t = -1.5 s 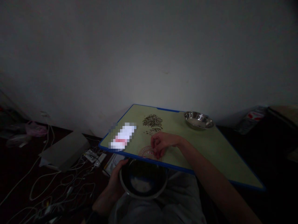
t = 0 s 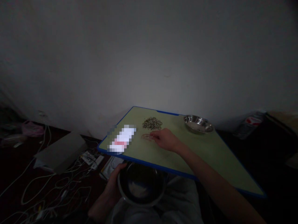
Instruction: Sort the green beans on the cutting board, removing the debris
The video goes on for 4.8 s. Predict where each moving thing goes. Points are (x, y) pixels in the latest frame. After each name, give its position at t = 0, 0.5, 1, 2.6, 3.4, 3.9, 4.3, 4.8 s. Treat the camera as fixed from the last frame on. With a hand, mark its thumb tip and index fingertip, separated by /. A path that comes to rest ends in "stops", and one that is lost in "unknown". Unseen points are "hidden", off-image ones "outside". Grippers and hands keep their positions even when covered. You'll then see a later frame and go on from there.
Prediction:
clear plastic protractor: (149, 137) (148, 139) (134, 148) (172, 136) (167, 127) (165, 132) (164, 134) (162, 133)
right hand: (154, 138)/(151, 138) (156, 147)/(151, 142) (135, 160)/(133, 151) (178, 142)/(175, 136) (170, 128)/(169, 127) (169, 133)/(167, 133) (167, 134)/(166, 132) (164, 131)/(163, 131)

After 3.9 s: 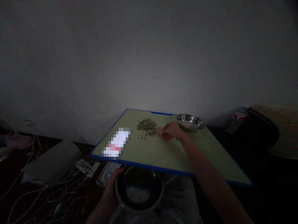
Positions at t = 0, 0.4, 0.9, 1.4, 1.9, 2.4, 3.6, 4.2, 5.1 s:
clear plastic protractor: (160, 133) (159, 134) (157, 134) (153, 135) (152, 136) (151, 138) (149, 140) stops
right hand: (163, 133)/(162, 133) (162, 134)/(161, 133) (158, 132)/(157, 131) (155, 133)/(154, 132) (155, 135)/(154, 134) (154, 136)/(153, 135) (153, 139)/(151, 137) stops

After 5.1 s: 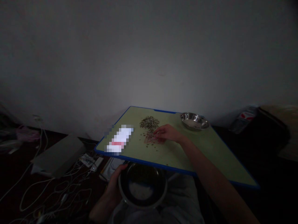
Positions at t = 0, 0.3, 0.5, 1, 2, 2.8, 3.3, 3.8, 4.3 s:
clear plastic protractor: (152, 138) (151, 136) (151, 135) (147, 135) (148, 140) (155, 146) (163, 149) (175, 150) (171, 161)
steel bowl with green beans: (143, 185) (143, 185) (143, 185) (141, 184) (141, 184) (148, 189) (150, 191) stops
left hand: (129, 166)/(134, 167) (129, 166)/(134, 167) (129, 166)/(132, 167) (128, 166)/(132, 166) (127, 165)/(131, 166) (132, 168)/(137, 169) (135, 169)/(139, 170) stops
right hand: (155, 137)/(153, 136) (156, 135)/(154, 134) (156, 134)/(154, 134) (149, 133)/(147, 132) (153, 138)/(149, 137) (161, 143)/(157, 143) (170, 147)/(164, 148) (185, 150)/(179, 147) (179, 161)/(174, 158)

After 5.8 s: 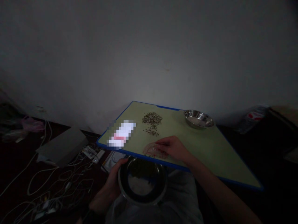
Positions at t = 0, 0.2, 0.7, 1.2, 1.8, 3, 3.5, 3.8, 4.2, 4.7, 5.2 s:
clear plastic protractor: (153, 150) (153, 152) (166, 138) (165, 134) (165, 136) (164, 133) (163, 134) (164, 133) (165, 133) (179, 134) (181, 123)
right hand: (157, 147)/(154, 147) (157, 149)/(153, 149) (174, 138)/(169, 135) (172, 135)/(168, 133) (171, 137)/(167, 137) (167, 133)/(167, 136) (165, 131)/(167, 132) (166, 131)/(166, 130) (168, 131)/(167, 129) (183, 134)/(181, 130) (185, 123)/(183, 119)

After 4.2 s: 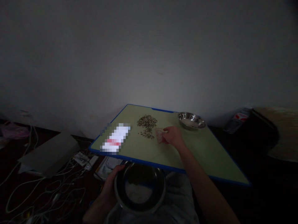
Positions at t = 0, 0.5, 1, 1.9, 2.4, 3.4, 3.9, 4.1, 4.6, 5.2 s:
clear plastic protractor: (160, 136) (174, 136) (175, 126) (158, 137) (157, 138) (155, 138) (155, 140) (155, 140) stops
right hand: (163, 134)/(162, 132) (177, 135)/(175, 132) (179, 125)/(177, 121) (164, 135)/(158, 132) (162, 135)/(157, 132) (161, 136)/(155, 133) (160, 137)/(154, 134) (160, 137)/(153, 135) stops

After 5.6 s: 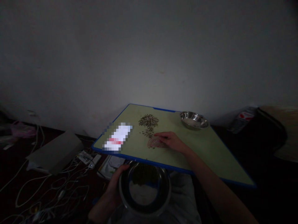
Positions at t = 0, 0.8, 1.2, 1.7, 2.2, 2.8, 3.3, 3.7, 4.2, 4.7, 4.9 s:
clear plastic protractor: (155, 142) (155, 143) (155, 143) (162, 148) (164, 139) (163, 139) (163, 142) (160, 143) (160, 143) (160, 146) (163, 147)
right hand: (160, 138)/(153, 136) (159, 139)/(153, 137) (160, 139)/(153, 137) (168, 144)/(161, 141) (170, 138)/(165, 134) (170, 137)/(163, 135) (170, 139)/(163, 137) (168, 141)/(161, 138) (167, 140)/(160, 137) (167, 142)/(159, 139) (168, 143)/(161, 141)

